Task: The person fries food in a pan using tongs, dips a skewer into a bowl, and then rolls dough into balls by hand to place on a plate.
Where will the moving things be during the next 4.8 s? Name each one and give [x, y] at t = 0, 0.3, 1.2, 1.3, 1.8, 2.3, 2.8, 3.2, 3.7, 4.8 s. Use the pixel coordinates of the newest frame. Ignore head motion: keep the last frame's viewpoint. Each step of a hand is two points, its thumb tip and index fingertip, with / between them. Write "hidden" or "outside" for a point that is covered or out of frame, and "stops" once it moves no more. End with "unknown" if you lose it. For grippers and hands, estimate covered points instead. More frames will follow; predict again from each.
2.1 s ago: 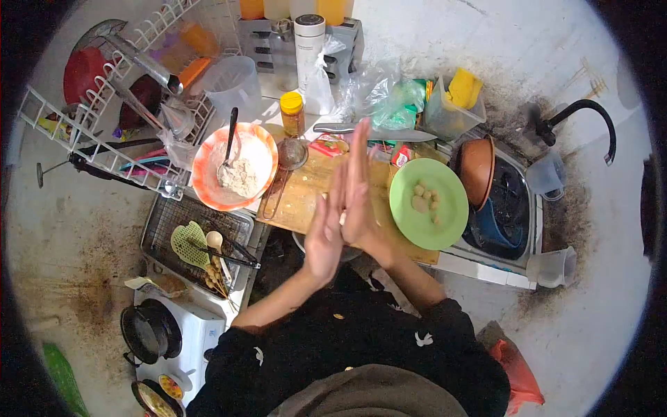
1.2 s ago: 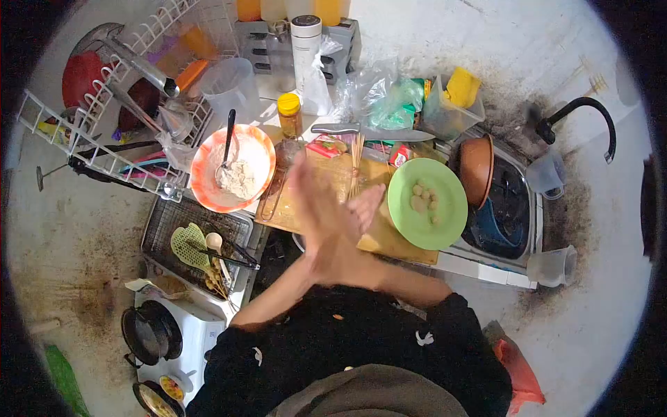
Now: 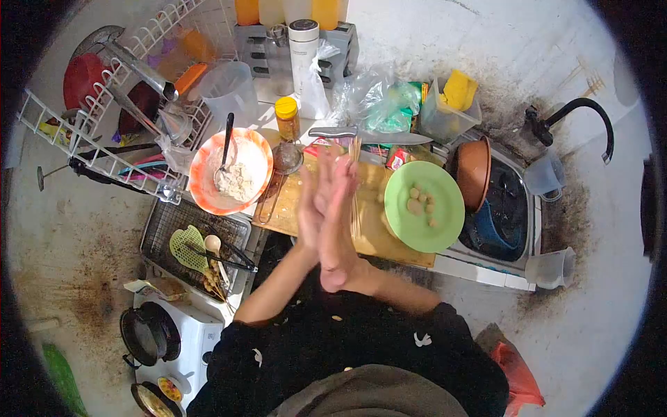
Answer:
small pale dough ball: hidden hidden [325, 239] [331, 230] [344, 231] [337, 229] [327, 229] [323, 228] [319, 227] hidden
left hand: [297, 166]/[324, 144] [313, 178]/[333, 148] [278, 182]/[301, 133] [286, 195]/[305, 142] [319, 195]/[342, 174] [311, 191]/[332, 162] [294, 181]/[315, 140] [300, 188]/[325, 155] [271, 186]/[298, 146] [324, 195]/[348, 193]
right hand: [325, 268]/[347, 169] [321, 212]/[359, 134] [382, 280]/[353, 173] [362, 251]/[366, 157] [366, 199]/[377, 138] [377, 221]/[373, 147] [369, 262]/[362, 171] [331, 255]/[353, 172] [330, 236]/[342, 175] [323, 222]/[352, 165]

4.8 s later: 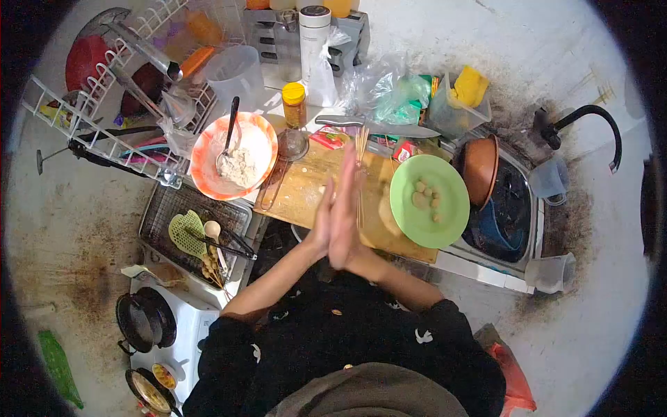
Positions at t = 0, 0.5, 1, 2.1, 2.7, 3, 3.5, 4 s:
small pale dough ball: hidden hidden [322, 216] [331, 215] [326, 211] [323, 179] [327, 180] [331, 183]
left hand: [329, 183]/[353, 183] [314, 159]/[331, 140] [279, 159]/[318, 131] [298, 213]/[303, 136] [289, 168]/[292, 126] [339, 164]/[323, 132] [319, 178]/[316, 156] [328, 195]/[317, 186]
right hand: [329, 211]/[361, 154] [338, 241]/[349, 165] [320, 236]/[345, 163] [379, 217]/[362, 134] [329, 205]/[353, 148] [372, 151]/[386, 119] [359, 178]/[360, 155] [336, 190]/[331, 178]

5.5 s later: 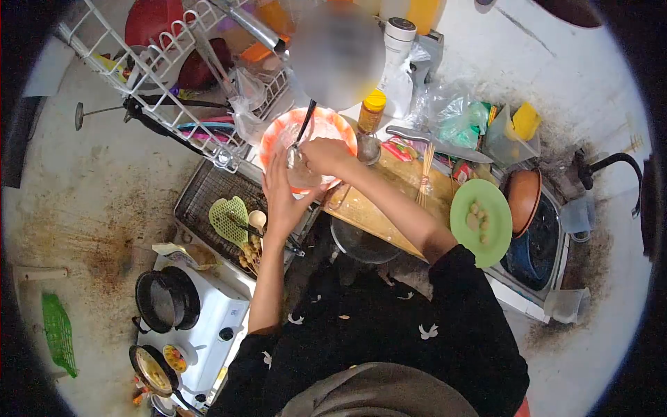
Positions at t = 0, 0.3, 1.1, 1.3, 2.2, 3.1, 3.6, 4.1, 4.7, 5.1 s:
left hand: [320, 189]/[284, 149] [323, 189]/[284, 151] [299, 143]/[323, 127] [346, 157]/[369, 126] [405, 190]/[409, 167] [391, 202]/[397, 178] [396, 169]/[418, 161] [416, 192]/[413, 175] [399, 184]/[416, 168] [406, 173]/[418, 155]
right hand: [314, 162]/[312, 157] [312, 158]/[314, 156] [329, 185]/[328, 175] [335, 200]/[347, 141] [384, 230]/[383, 171] [402, 189]/[421, 134] [392, 244]/[406, 168] [414, 226]/[417, 151] [408, 272]/[412, 187] [433, 238]/[433, 172]

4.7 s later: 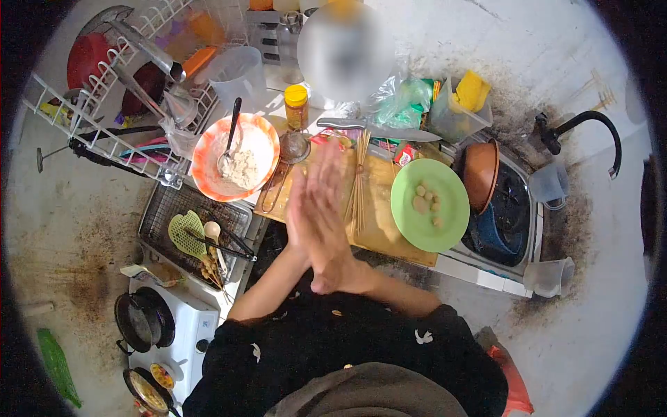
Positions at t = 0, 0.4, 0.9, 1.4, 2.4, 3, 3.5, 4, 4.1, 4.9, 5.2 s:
small pale dough ball: hidden hidden [330, 214] [329, 213] [328, 209] [331, 225] [313, 233] [332, 225] [337, 231] stops
left hand: [310, 178]/[333, 158] [304, 167]/[326, 144] [309, 174]/[331, 152] [312, 172]/[330, 157] [265, 172]/[305, 127] [289, 182]/[326, 141] [255, 177]/[311, 128] [293, 190]/[314, 144] [313, 195]/[337, 157] [298, 187]/[339, 158] [289, 196]/[335, 157]
right hand: [305, 272]/[304, 181] [328, 234]/[325, 161] [341, 188]/[350, 132] [338, 197]/[343, 131] [351, 210]/[357, 135] [355, 224]/[385, 127] [341, 297]/[351, 171] [337, 219]/[361, 145] [356, 229]/[366, 150] [310, 244]/[355, 152] [378, 242]/[391, 129]

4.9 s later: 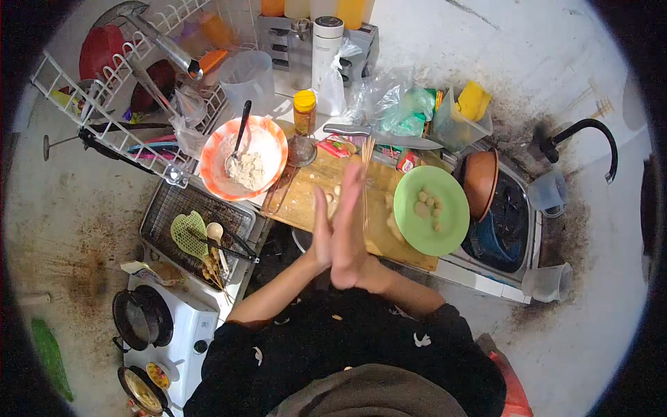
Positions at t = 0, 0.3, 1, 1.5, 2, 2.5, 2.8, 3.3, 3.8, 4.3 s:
small pale dough ball: [348, 227] [349, 226] [332, 216] [337, 209] [340, 204] stops
left hand: [310, 186]/[347, 161] [302, 193]/[344, 159] [284, 189]/[311, 145] [335, 198]/[341, 173] [326, 150]/[320, 139] [318, 163]/[321, 152] [313, 191]/[315, 176] [263, 194]/[228, 171] [260, 193]/[229, 172] [234, 164]/[214, 146]
right hand: [323, 237]/[365, 154] [388, 234]/[400, 133] [330, 236]/[365, 162] [343, 215]/[374, 155] [344, 184]/[361, 145] [358, 194]/[353, 176] [345, 190]/[342, 174] [258, 174]/[255, 166] [251, 167]/[250, 159] [260, 160]/[259, 155]

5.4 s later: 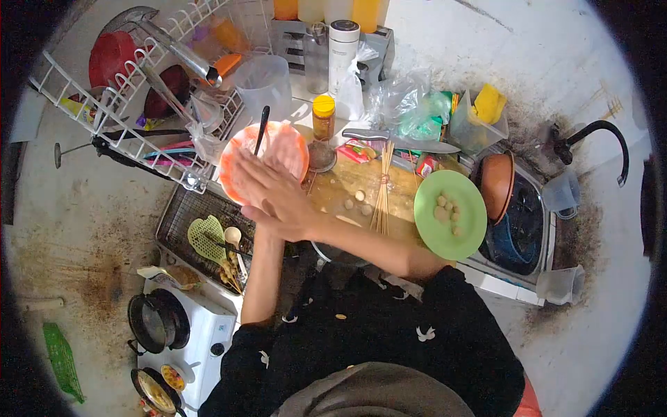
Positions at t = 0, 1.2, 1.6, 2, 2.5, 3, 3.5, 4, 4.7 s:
small pale dough ball: hidden hidden hidden [354, 209] hidden hidden hidden [346, 226] [341, 238]
left hand: [251, 152]/[270, 134] [301, 188]/[311, 165] [343, 170]/[344, 107] [327, 173]/[332, 139] [300, 162]/[318, 119] [324, 174]/[330, 142] [326, 172]/[337, 149] [296, 176]/[323, 143] [300, 176]/[326, 145]
right hand: [244, 205]/[242, 159] [276, 226]/[290, 147] [352, 202]/[365, 111] [398, 188]/[371, 116] [360, 228]/[355, 152] [368, 204]/[371, 137] [375, 236]/[362, 164] [356, 234]/[360, 164] [346, 259]/[358, 177]

